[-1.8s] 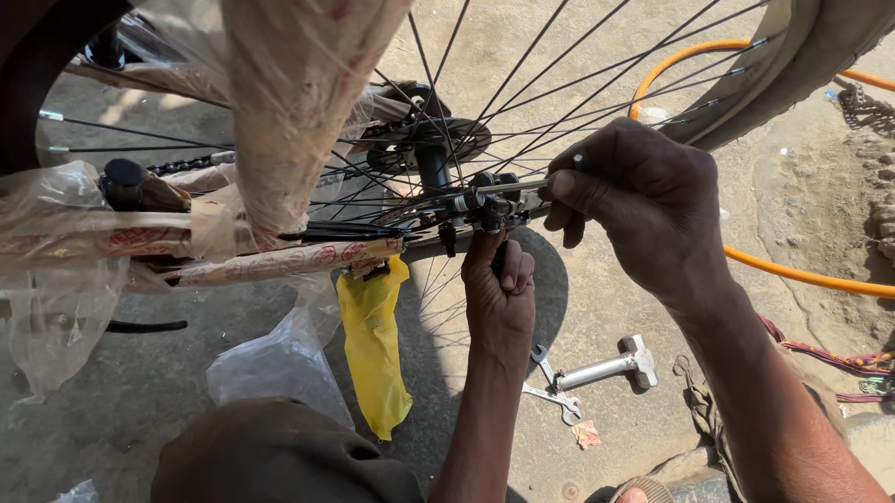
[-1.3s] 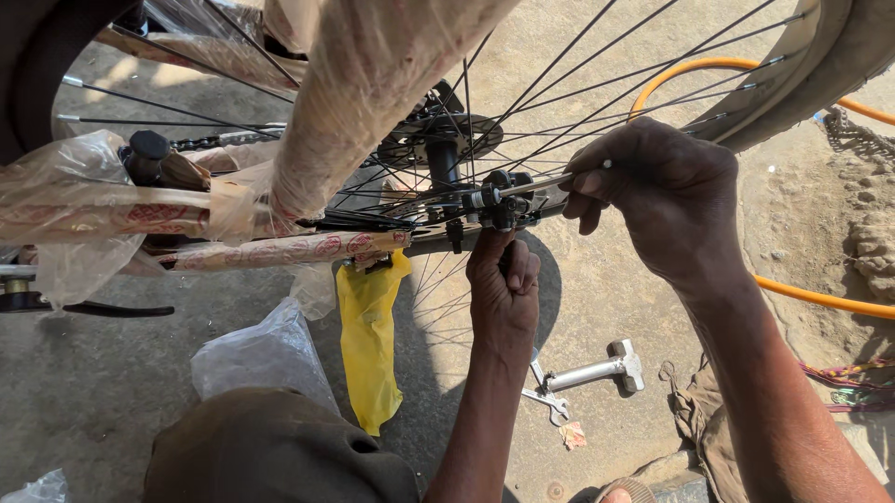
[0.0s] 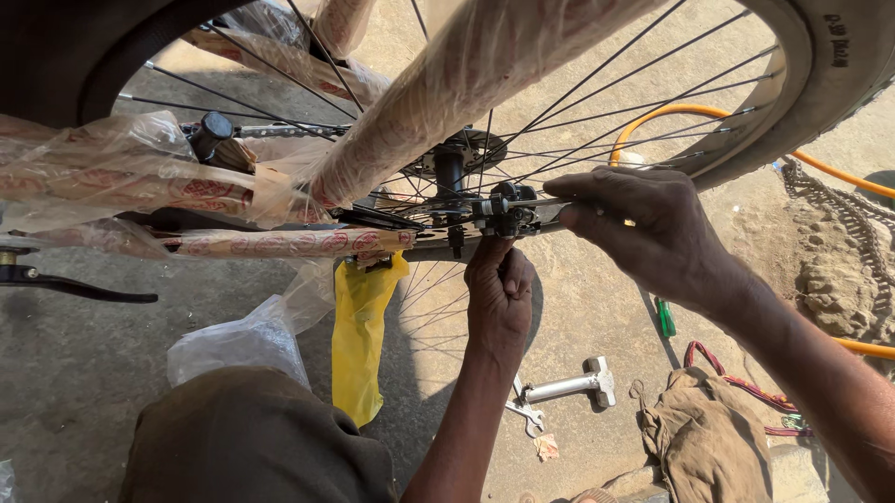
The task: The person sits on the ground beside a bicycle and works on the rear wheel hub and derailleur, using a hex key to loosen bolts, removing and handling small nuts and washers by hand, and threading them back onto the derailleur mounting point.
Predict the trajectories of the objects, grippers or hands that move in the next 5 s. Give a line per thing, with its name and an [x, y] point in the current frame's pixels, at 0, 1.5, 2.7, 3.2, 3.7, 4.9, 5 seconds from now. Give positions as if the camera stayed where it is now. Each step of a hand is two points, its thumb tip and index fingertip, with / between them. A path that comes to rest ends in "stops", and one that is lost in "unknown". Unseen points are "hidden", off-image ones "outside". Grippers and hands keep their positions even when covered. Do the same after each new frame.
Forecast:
silver hex key: [538, 203] [565, 188] [579, 181] [567, 173] [601, 257] hidden hidden
left hand: [508, 232]/[506, 238] [589, 197]/[589, 199] [603, 188]/[605, 187] [632, 166]/[630, 170] [663, 150]/[665, 155] [639, 87]/[640, 84] [635, 86]/[637, 84]
right hand: [574, 215]/[555, 183] [672, 170]/[648, 159] [692, 162]/[669, 137] [707, 137]/[691, 114] [693, 204]/[675, 209] [653, 82]/[656, 70] [648, 82]/[650, 71]

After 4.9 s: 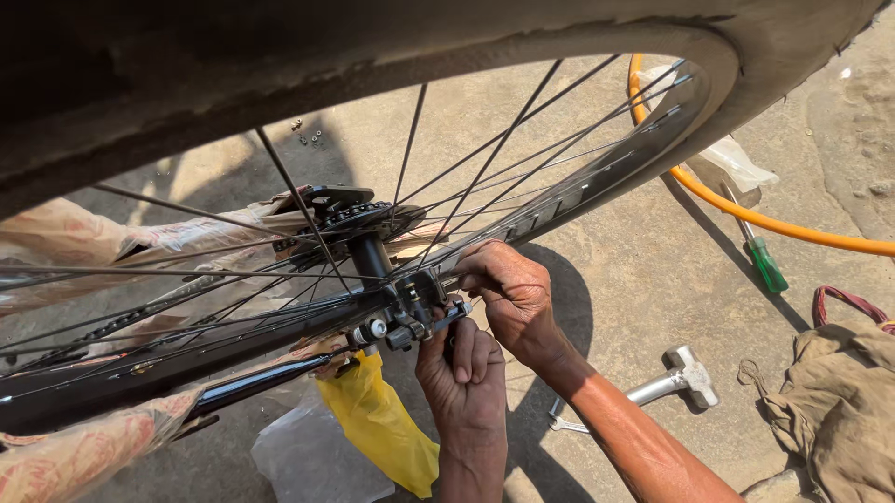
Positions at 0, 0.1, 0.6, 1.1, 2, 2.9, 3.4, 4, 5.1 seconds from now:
left hand: [439, 322]/[440, 314] [443, 303]/[443, 299] [441, 236]/[444, 234] [423, 234]/[423, 229] [372, 286]/[397, 291] [357, 293]/[368, 284] [350, 288]/[363, 276] [358, 281]/[371, 272] [340, 307]/[355, 290]
right hand: [476, 285]/[460, 273] [478, 269]/[462, 259] [486, 214]/[481, 206] [492, 255]/[490, 246] [378, 306]/[381, 307] [348, 310]/[361, 297] [341, 304]/[351, 295] [347, 294]/[354, 285] [350, 288]/[351, 288]

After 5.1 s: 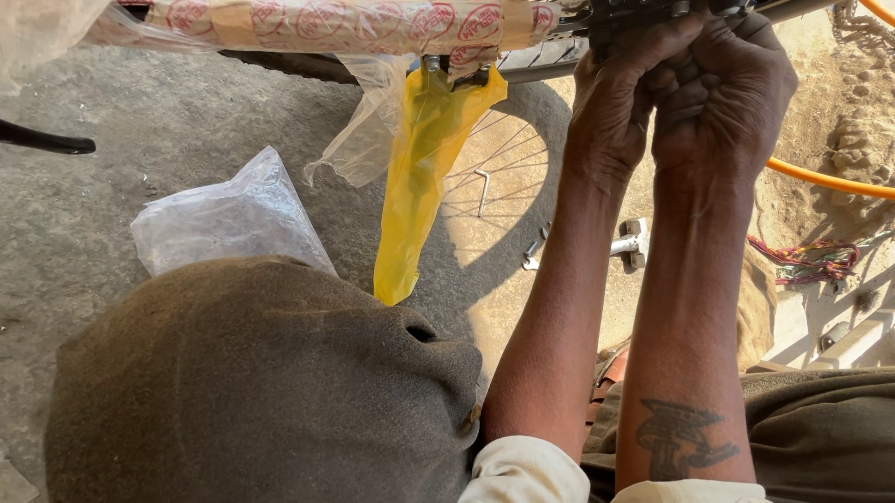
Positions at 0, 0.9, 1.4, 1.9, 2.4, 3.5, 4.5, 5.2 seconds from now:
small steel bolt: hidden hidden hidden [624, 91] outside outside outside outside
left hand: [675, 41]/[678, 30] [654, 4]/outside outside outside outside outside outside outside
right hand: [716, 12]/[718, 13] [720, 17]/[723, 15] [526, 224]/[535, 216] [635, 96]/[620, 90] outside outside outside outside

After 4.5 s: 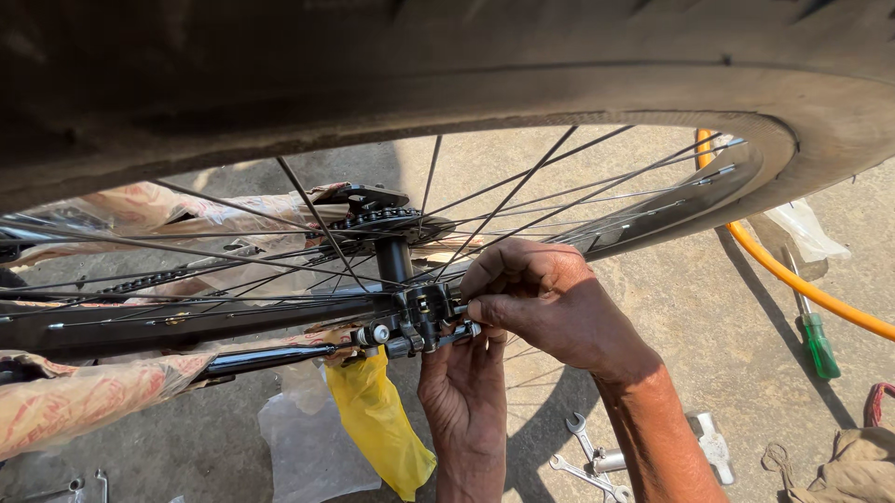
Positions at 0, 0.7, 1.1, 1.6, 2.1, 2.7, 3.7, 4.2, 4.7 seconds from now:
left hand: [441, 333]/[444, 310] [451, 334]/[449, 317] [450, 337]/[452, 316] [446, 330]/[452, 309] [444, 333]/[452, 323] [446, 336]/[451, 327] [382, 395]/[391, 385] [293, 465]/[300, 452] outside/[183, 495]
right hand: [477, 312]/[470, 291] [482, 309]/[469, 296] [482, 302]/[485, 286] [485, 305]/[483, 288] [486, 314]/[473, 301] [489, 309]/[474, 305] [407, 367]/[414, 363] unknown

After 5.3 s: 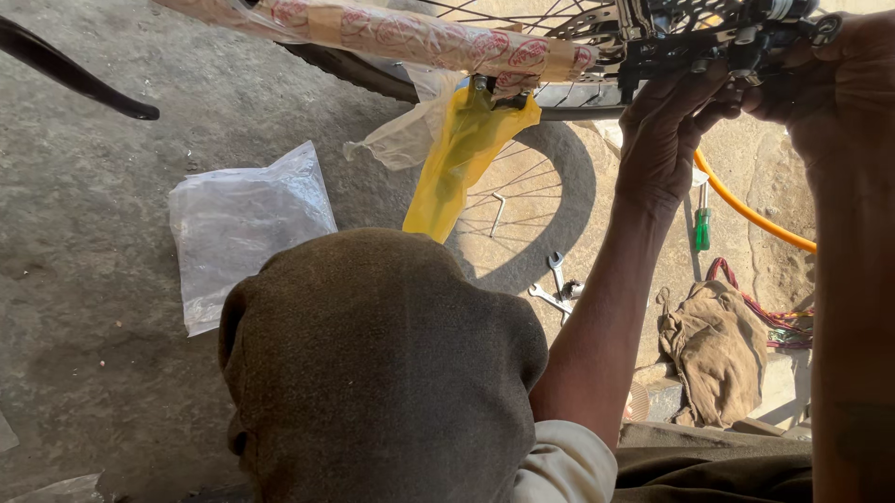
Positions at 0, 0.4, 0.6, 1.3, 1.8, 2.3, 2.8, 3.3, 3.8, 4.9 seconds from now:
left hand: [729, 49]/[731, 38] [717, 39]/[728, 34] [719, 34]/[726, 34] [715, 33]/[723, 19] [720, 34]/[720, 25] [724, 41]/[722, 26] [722, 43]/[720, 29] [728, 40]/[724, 32] [720, 43]/[719, 36] [687, 69]/[695, 59]
right hand: [809, 46]/[781, 33] [830, 19]/[784, 41] [843, 13]/[773, 24] [817, 12]/[785, 38] [832, 17]/[778, 26] [812, 23]/[774, 35] [797, 24]/[770, 41] [786, 27]/[753, 46] [773, 38]/[755, 39] [682, 116]/[715, 66]

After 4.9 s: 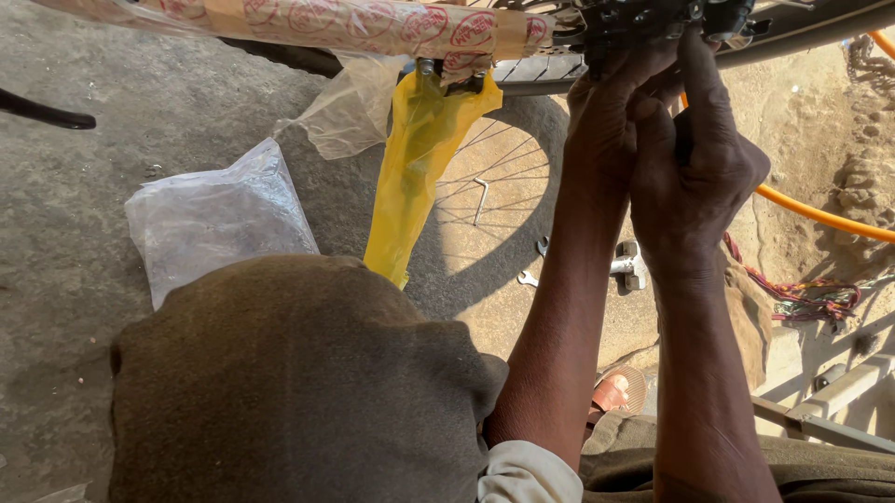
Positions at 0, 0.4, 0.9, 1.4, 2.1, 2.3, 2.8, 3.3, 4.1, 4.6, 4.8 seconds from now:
small silver nut: hidden hidden hidden [671, 130] [733, 171] hidden hidden hidden hidden hidden hidden
small silver nut: hidden hidden hidden [645, 141] [619, 169] [679, 152] hidden hidden hidden hidden hidden
left hand: [661, 59]/[670, 45] [682, 49]/[685, 31] [670, 56]/[668, 40] [631, 72]/[696, 68] [634, 134]/[637, 136] [700, 120]/[705, 120] outside outside outside outside outside
right hand: [655, 118]/[690, 58] [660, 110]/[733, 42] [724, 87]/[730, 66] [688, 143]/[697, 116] [753, 141]/[755, 123] outside outside outside outside outside outside

